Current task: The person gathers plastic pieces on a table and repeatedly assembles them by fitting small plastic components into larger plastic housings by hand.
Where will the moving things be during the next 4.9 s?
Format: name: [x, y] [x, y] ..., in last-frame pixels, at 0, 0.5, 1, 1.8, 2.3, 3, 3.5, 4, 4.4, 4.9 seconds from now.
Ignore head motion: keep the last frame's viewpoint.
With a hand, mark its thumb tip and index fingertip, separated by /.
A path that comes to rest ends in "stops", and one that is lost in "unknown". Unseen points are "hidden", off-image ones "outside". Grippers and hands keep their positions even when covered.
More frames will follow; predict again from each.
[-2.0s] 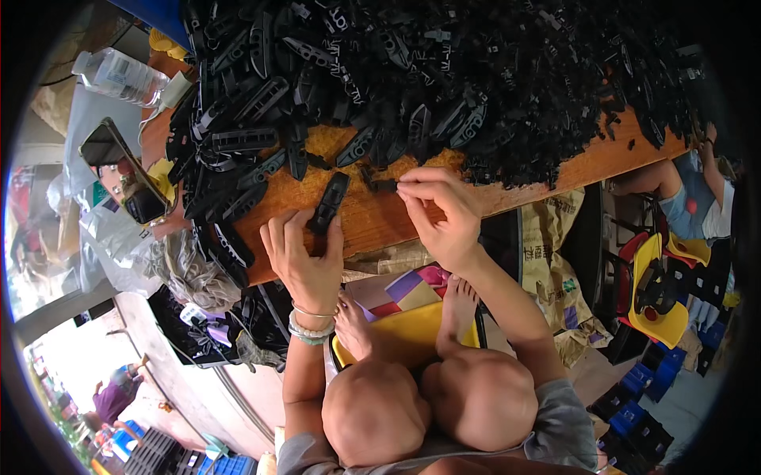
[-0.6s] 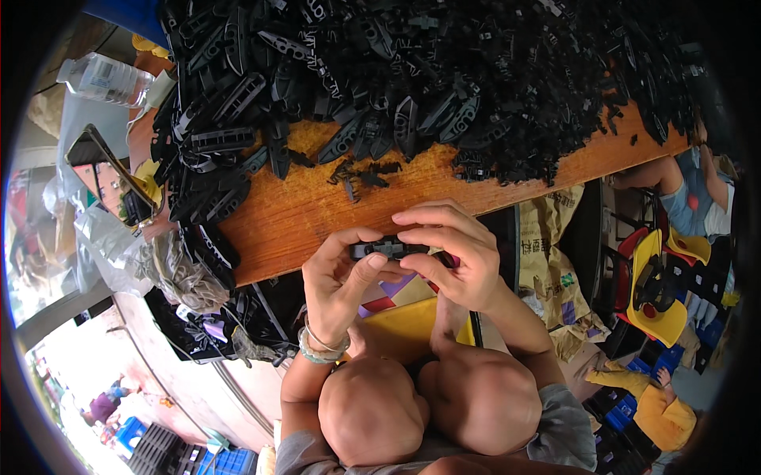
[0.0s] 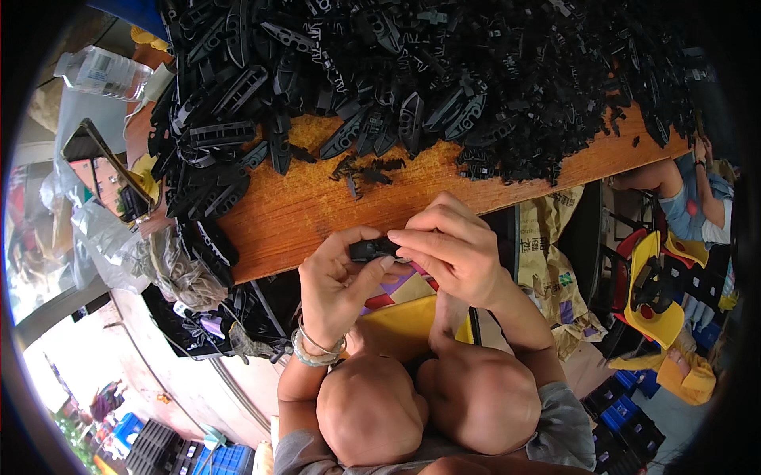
black plastic housing: [373, 249] [377, 249] [390, 253] hidden hidden hidden hidden hidden hidden hidden
white charger plug: [157, 82] [157, 82] [157, 82] [157, 82] [157, 82] [157, 82] [157, 82] [157, 82] [157, 82] [145, 106]
left hand: [383, 259]/[377, 234] [386, 253]/[378, 229] [385, 267]/[380, 253] [218, 157]/[190, 156] [233, 187]/[191, 170] [182, 100]/[180, 94] [159, 90]/[152, 85] [190, 45]/[195, 38] [186, 50]/[195, 54] [158, 85]/[162, 92]
right hand: [403, 251]/[394, 234] [408, 251]/[398, 232] [408, 270]/[402, 239] [291, 293]/[261, 254] [279, 281]/[253, 207] [255, 254]/[236, 230] [295, 262]/[272, 233] [302, 262]/[276, 239] [306, 254]/[279, 235] [301, 253]/[268, 237]

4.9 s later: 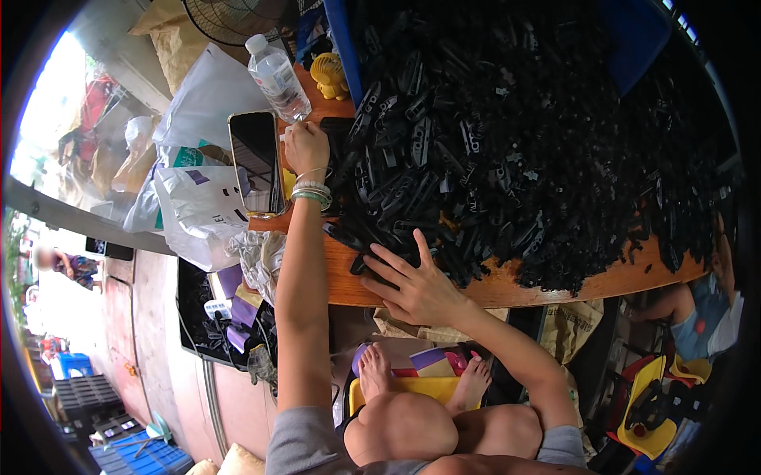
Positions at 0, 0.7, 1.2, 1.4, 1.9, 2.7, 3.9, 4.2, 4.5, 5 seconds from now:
left hand: [309, 121]/[306, 128] [351, 104]/[347, 109] [353, 116]/[343, 99] [375, 125]/[346, 106] [335, 127]/[334, 117] [359, 98]/[348, 98] [346, 106]/[343, 94] [329, 120]/[336, 105] [341, 110]/[344, 83] [348, 138]/[356, 130]
right hand: [385, 302]/[367, 279] [387, 307]/[373, 282] [376, 308]/[359, 284] [383, 300]/[373, 284] [406, 307]/[392, 292] [398, 308]/[385, 291] [405, 304]/[390, 290] [407, 300]/[393, 285] [410, 299]/[393, 284] [417, 295]/[401, 281]

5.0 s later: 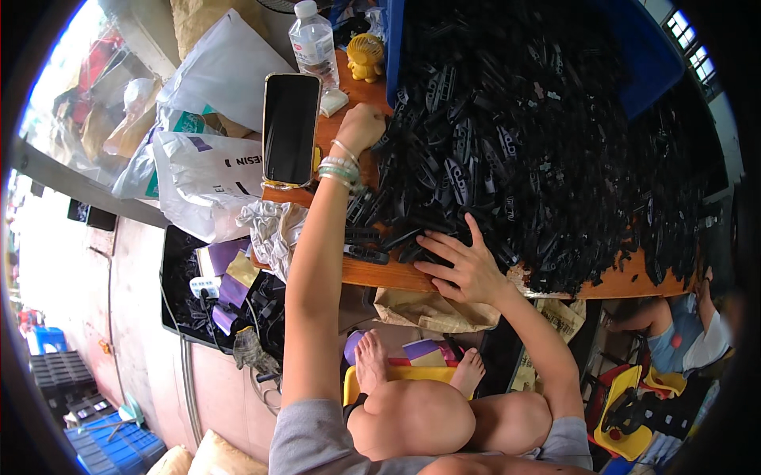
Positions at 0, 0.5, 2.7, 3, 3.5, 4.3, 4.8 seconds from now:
black plastic housing: hidden hidden [490, 250] [490, 250] [490, 250] [487, 254] [492, 302]
small black plastic clip: hidden hidden hidden hidden hidden [518, 292] [517, 311]
left hand: [377, 120]/[384, 113] [331, 135]/[332, 123] [488, 332]/[487, 308] [484, 338]/[484, 319] [482, 336]/[485, 324] [476, 253]/[496, 241] [487, 310]/[489, 291]
right hand: [434, 280]/[421, 265] [418, 282]/[409, 267] [505, 329]/[506, 318] [500, 330]/[503, 324] [491, 340]/[493, 324] [515, 297]/[523, 292] [523, 316]/[526, 300]

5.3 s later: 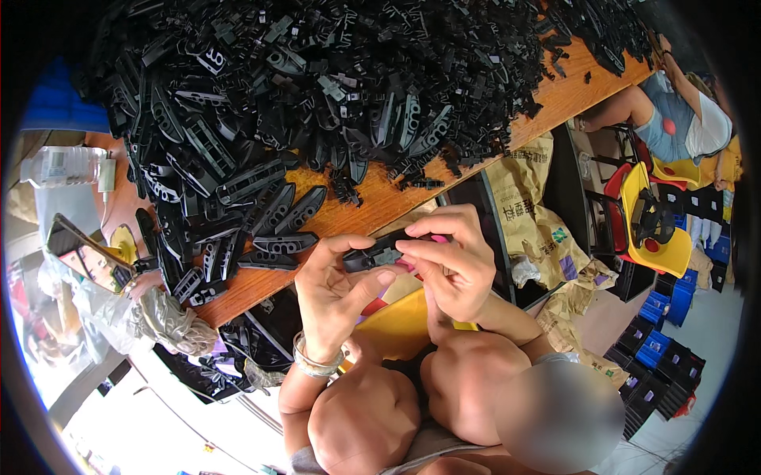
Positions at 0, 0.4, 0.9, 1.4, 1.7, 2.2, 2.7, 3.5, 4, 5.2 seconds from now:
black plastic housing: [301, 209] [301, 209] [309, 202] [312, 194] [354, 216] [372, 239] [363, 248] hidden hidden hidden
small black plastic clip: [426, 183] [426, 183] [429, 194] [433, 206] [411, 222] [387, 234] [377, 246] hidden hidden hidden
black plastic housing: [268, 260] [268, 260] [268, 260] [268, 260] [268, 260] [268, 260] [268, 260] [263, 261] [268, 276] [348, 273]
small black plastic clip: hidden hidden hidden hidden hidden hidden hidden [406, 182] [399, 197] [361, 264]
left hand: [383, 270]/[365, 242] [380, 277]/[373, 262] [304, 214]/[290, 201] [305, 206]/[293, 199] [341, 219]/[338, 211] [391, 269]/[365, 214] [372, 264]/[358, 242] [285, 269]/[283, 265] [303, 283]/[293, 284] [366, 279]/[340, 250]
right hand: [411, 252]/[403, 242] [401, 274]/[392, 239] [422, 195]/[425, 186] [439, 201]/[434, 180] [427, 218]/[414, 203] [403, 234]/[398, 217] [402, 244]/[397, 231] [426, 186]/[426, 176] [417, 201]/[417, 196] [379, 259]/[369, 250]

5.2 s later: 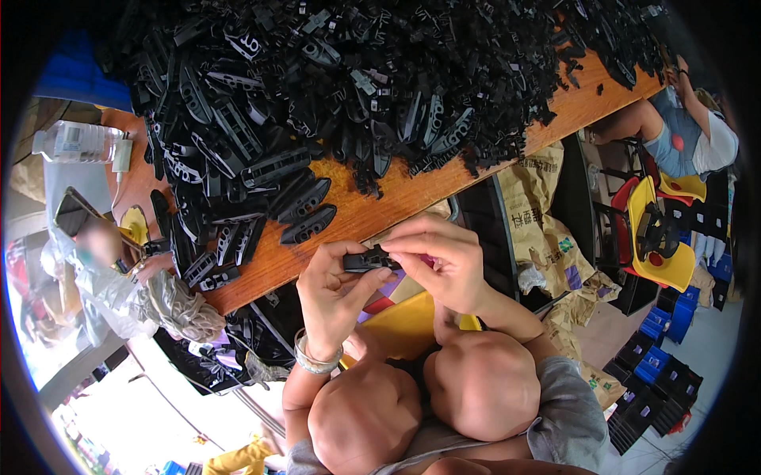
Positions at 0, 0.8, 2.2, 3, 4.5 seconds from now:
black plastic housing: [371, 260] [400, 266] hidden hidden hidden
black plastic housing: [309, 224] [309, 224] [364, 244] [363, 251] hidden
black plastic housing: [306, 199] [306, 199] [306, 199] [306, 199] [326, 221]
left hand: [382, 272]/[358, 242] [365, 272]/[356, 260] [378, 261]/[356, 238] [375, 264]/[352, 247] [325, 240]/[315, 223]
right hand: [397, 253]/[388, 242] [415, 268]/[407, 248] [396, 246]/[397, 235] [396, 246]/[397, 238] [400, 193]/[393, 175]

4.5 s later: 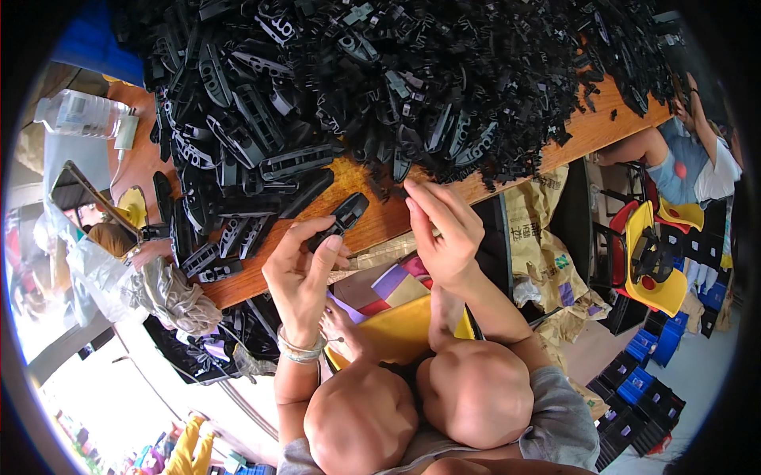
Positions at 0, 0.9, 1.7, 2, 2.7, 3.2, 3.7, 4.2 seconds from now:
black plastic housing: [339, 221] [364, 252] [373, 252] [373, 254] hidden hidden hidden hidden
small black plastic clip: [400, 191] [374, 248] [382, 250] [382, 250] hidden hidden hidden hidden
black plastic housing: [307, 192] [307, 192] [307, 192] [307, 192] [307, 192] [337, 215] [370, 249] [361, 263]
small black plastic clip: hidden [375, 189] [375, 189] [375, 189] [375, 189] [392, 203] [384, 252] [375, 259]
left hand: [335, 240]/[325, 221] [382, 260]/[369, 237] [380, 262]/[372, 239] [381, 264]/[371, 240] [320, 228]/[304, 201] [326, 233]/[313, 226] [379, 271]/[357, 239] [380, 273]/[363, 251]
right hand: [414, 198]/[411, 179] [398, 251]/[389, 240] [399, 244]/[400, 239] [400, 243]/[403, 237] [420, 266]/[417, 252] [399, 208]/[400, 196] [392, 251]/[393, 241] [395, 256]/[395, 244]

